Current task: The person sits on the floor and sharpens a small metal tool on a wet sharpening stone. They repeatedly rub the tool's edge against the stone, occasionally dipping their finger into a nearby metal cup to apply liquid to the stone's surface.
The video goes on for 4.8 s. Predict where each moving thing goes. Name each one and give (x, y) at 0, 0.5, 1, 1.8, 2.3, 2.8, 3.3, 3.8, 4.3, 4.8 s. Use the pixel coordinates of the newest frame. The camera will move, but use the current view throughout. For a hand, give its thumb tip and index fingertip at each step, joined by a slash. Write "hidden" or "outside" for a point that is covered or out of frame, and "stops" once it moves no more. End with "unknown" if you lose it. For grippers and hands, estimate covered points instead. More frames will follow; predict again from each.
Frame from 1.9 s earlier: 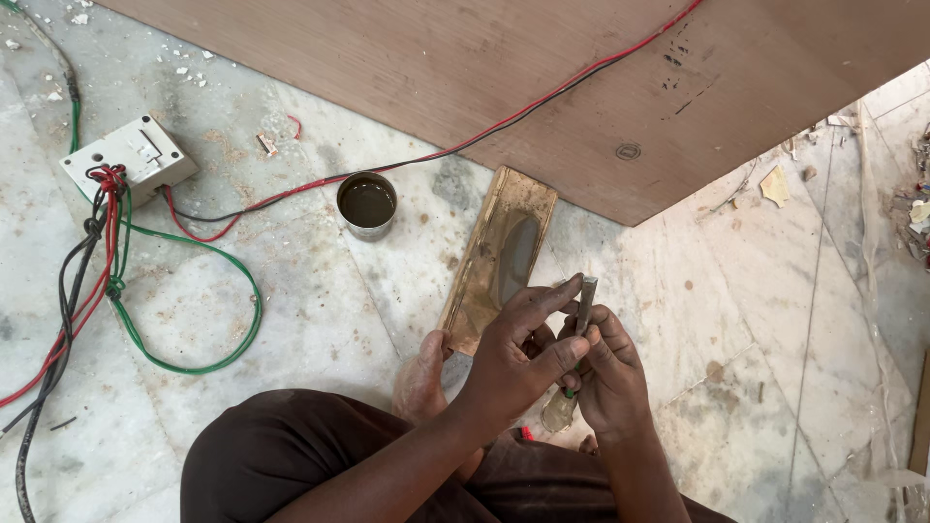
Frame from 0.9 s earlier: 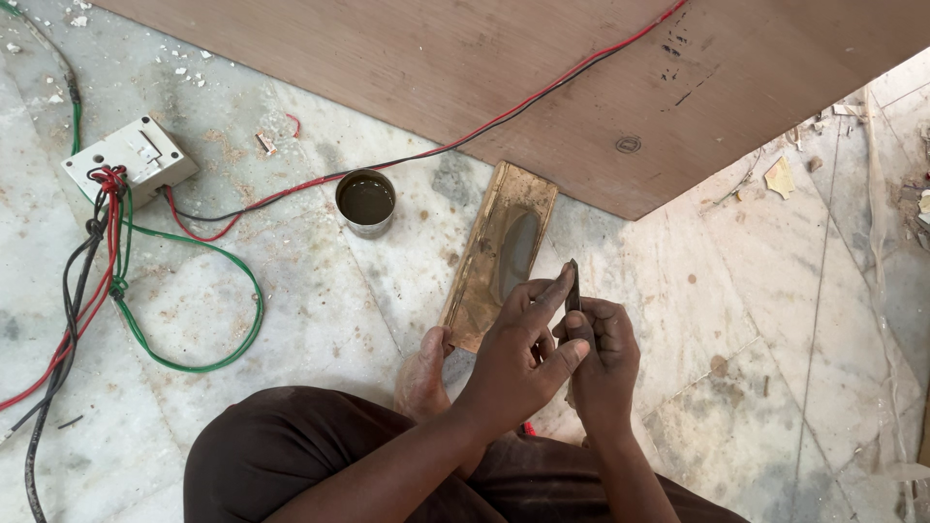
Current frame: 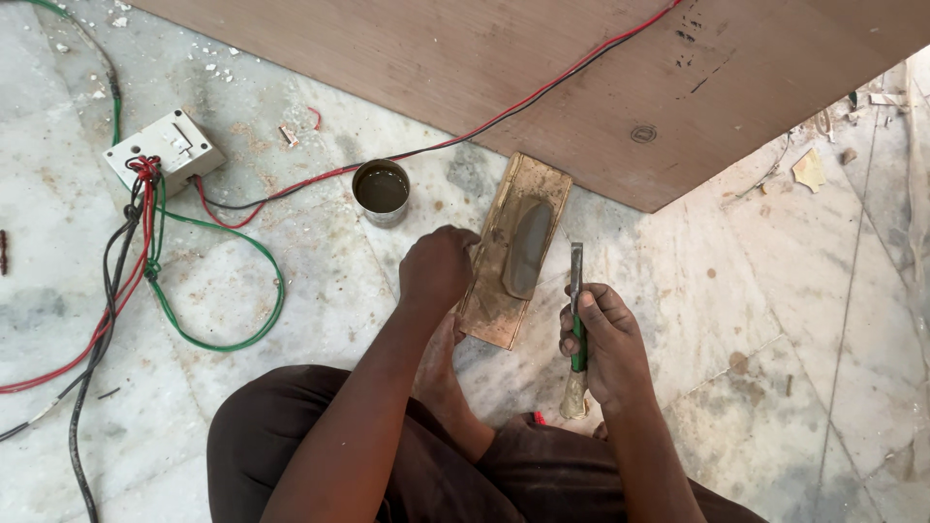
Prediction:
metal chisel with green and cream handle: (577, 330) (576, 331) (577, 332) (567, 335) (562, 329) (564, 333) (568, 345) (562, 354) (612, 300) (605, 279)
left hand: (464, 250)/(485, 240) (454, 271)/(470, 259) (464, 273)/(462, 271) (559, 297)/(556, 292) (545, 274)/(536, 298) (570, 301)/(550, 295) (574, 319)/(555, 317) (573, 323)/(552, 321) (485, 255)/(485, 245) (509, 299)/(513, 251)
right hand: (586, 294)/(574, 295) (582, 294)/(571, 296) (577, 293)/(569, 298) (587, 309)/(567, 317) (574, 307)/(564, 312) (581, 307)/(567, 314) (595, 325)/(572, 325) (590, 331)/(562, 341) (571, 279)/(566, 269) (565, 273)/(549, 261)

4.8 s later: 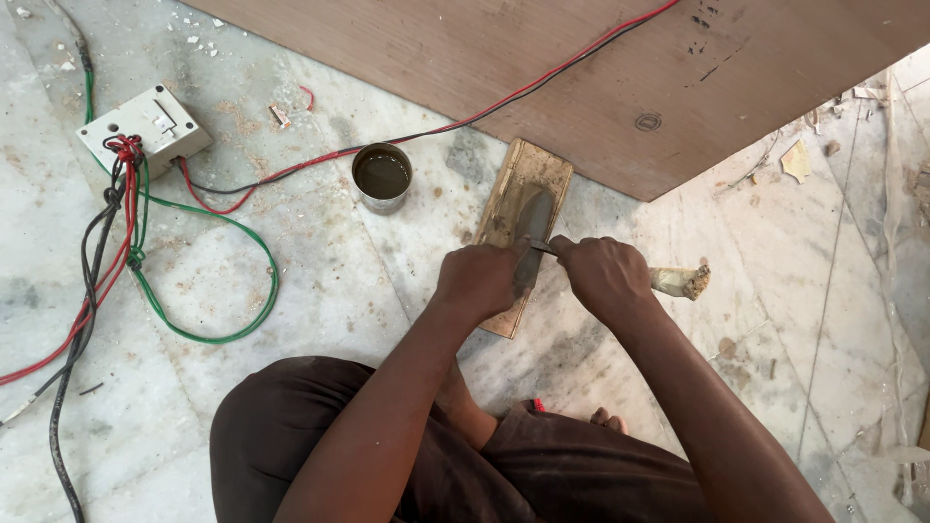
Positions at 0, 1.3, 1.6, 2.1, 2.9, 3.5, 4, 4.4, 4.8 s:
metal chisel with green and cream handle: (618, 269) (616, 264) (615, 279) (619, 266) (615, 285) (607, 254) (599, 284) (603, 273) (603, 267)
left hand: (521, 289)/(525, 240) (528, 302)/(538, 239) (518, 308)/(523, 262) (528, 297)/(540, 227) (519, 318)/(528, 257) (529, 288)/(534, 223) (502, 325)/(516, 261) (504, 315)/(516, 258) (510, 300)/(511, 255)
right hand: (577, 262)/(560, 250) (573, 256)/(568, 238) (576, 272)/(570, 253) (577, 256)/(573, 239) (567, 277)/(567, 260) (567, 252)/(567, 238) (559, 277)/(558, 258) (558, 269)/(558, 253) (562, 260)/(563, 252)

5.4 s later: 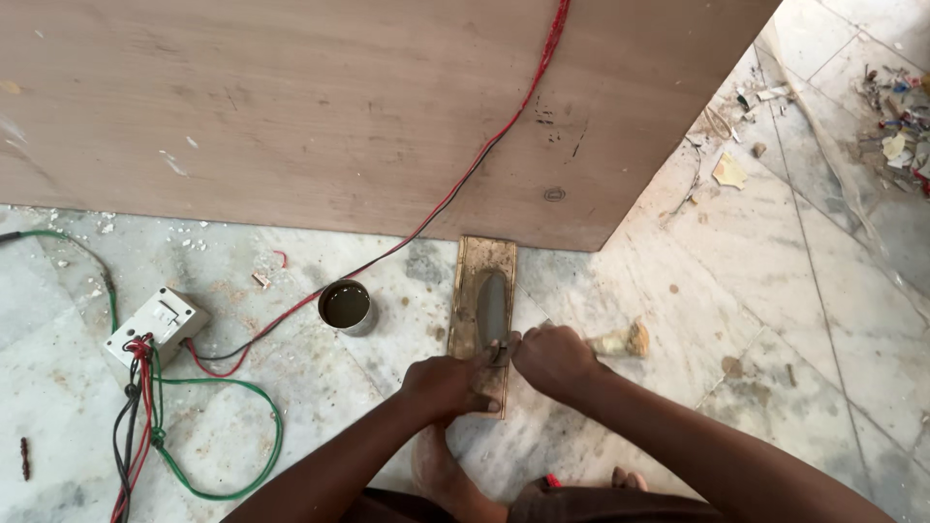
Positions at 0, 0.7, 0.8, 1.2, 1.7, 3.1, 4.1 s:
metal chisel with green and cream handle: (571, 344) (568, 353) (566, 319) (567, 313) (573, 360) (575, 360) (570, 314)
left hand: (489, 414)/(489, 352) (487, 422)/(490, 363) (497, 377)/(482, 338) (496, 378)/(480, 343) (497, 417)/(493, 361) (496, 401)/(493, 360) (501, 376)/(493, 338)
right hand: (532, 353)/(530, 338) (527, 361)/(527, 345) (531, 331)/(531, 324) (531, 328)/(534, 324) (531, 363)/(534, 350) (522, 359)/(540, 360) (536, 327)/(536, 319)

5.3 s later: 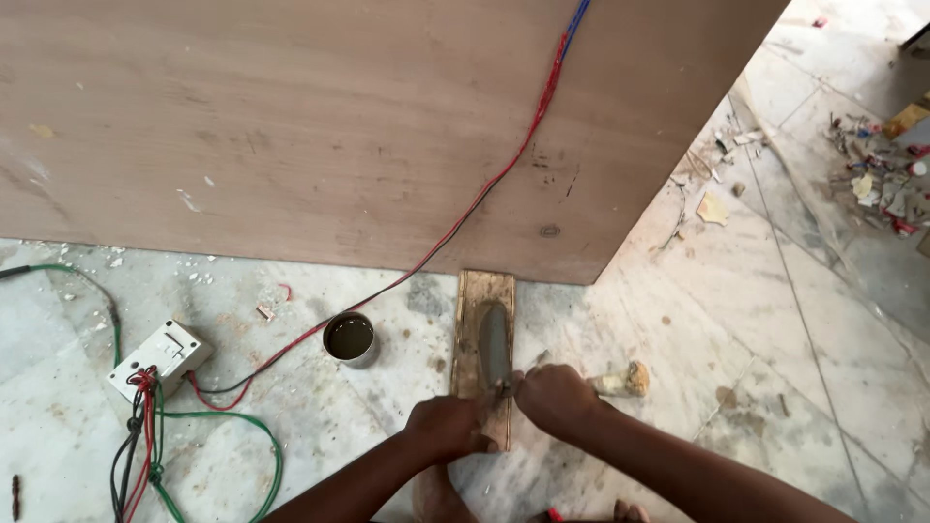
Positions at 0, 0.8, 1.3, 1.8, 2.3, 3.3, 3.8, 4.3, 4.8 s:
metal chisel with green and cream handle: (573, 384) (574, 360) (571, 345) (579, 374) (575, 346) (580, 366) (576, 348) (577, 382) (580, 354)
left hand: (491, 440)/(497, 381) (494, 425)/(489, 377) (502, 412)/(485, 387) (500, 442)/(505, 376) (507, 404)/(502, 345) (508, 439)/(505, 367) (505, 409)/(500, 347) (503, 454)/(504, 391) (511, 416)/(503, 352)
right hand: (533, 388)/(532, 374) (540, 368)/(538, 359) (529, 351)/(532, 343) (543, 383)/(536, 364) (540, 363)/(537, 353) (540, 368)/(533, 352) (538, 357)/(538, 348) (532, 383)/(534, 372) (544, 374)/(544, 364)

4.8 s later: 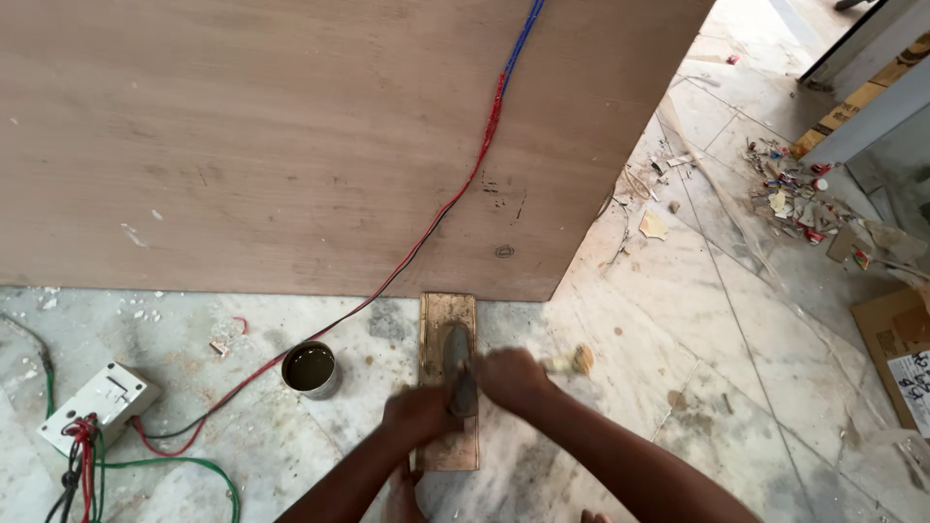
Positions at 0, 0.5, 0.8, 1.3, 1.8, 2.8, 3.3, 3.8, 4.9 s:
metal chisel with green and cream handle: (529, 365) (519, 372) (516, 371) (524, 408) (522, 385) (534, 392) (527, 366) (533, 389) (538, 399)
left hand: (467, 432)/(456, 370) (461, 436)/(454, 371) (459, 434)/(443, 396) (457, 444)/(450, 389) (460, 450)/(445, 421) (467, 457)/(459, 400) (466, 433)/(453, 396) (469, 461)/(463, 398) (470, 458)/(465, 399)
right hand: (497, 388)/(496, 379) (486, 396)/(490, 393) (485, 388)/(487, 380) (487, 411)/(488, 399) (482, 395)/(483, 386) (500, 401)/(495, 386) (494, 378)/(491, 370) (490, 399)/(490, 390) (502, 405)/(492, 387)

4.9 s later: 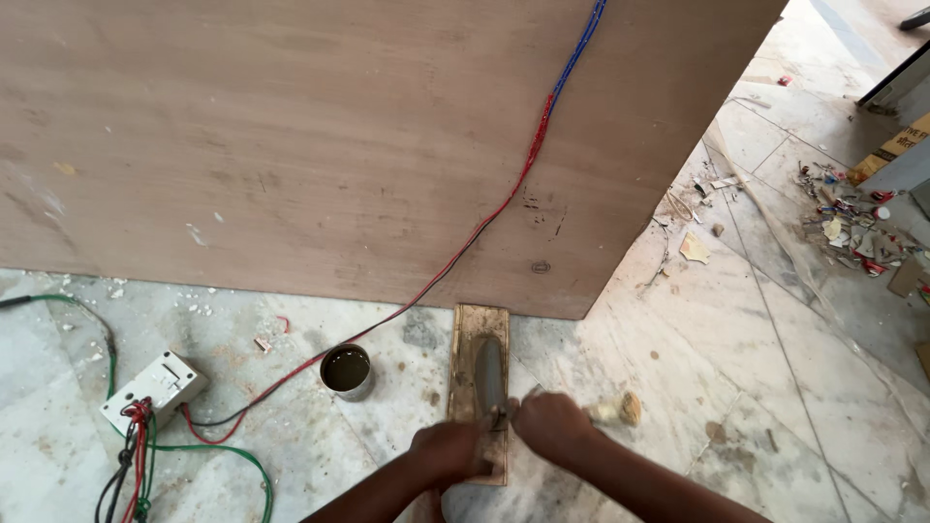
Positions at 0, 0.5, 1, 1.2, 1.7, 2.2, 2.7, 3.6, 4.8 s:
metal chisel with green and cream handle: (567, 411) (563, 373) (583, 428) (599, 472) (609, 482) (626, 470) (628, 481) (753, 421) (619, 459)
left hand: (496, 463)/(494, 406) (491, 433)/(491, 369) (522, 409)/(508, 380) (573, 434)/(561, 400) (619, 455)/(608, 442) (673, 501)/(641, 432) (676, 516)/(641, 439) (557, 414)/(542, 426) (688, 514)/(639, 430)
right hand: (530, 414)/(521, 396) (526, 382)/(519, 368) (561, 375)/(551, 401) (598, 408)/(570, 431) (622, 440)/(580, 464) (631, 436)/(583, 430) (636, 450)/(590, 450) (804, 391)/(744, 411) (641, 441)/(604, 454)

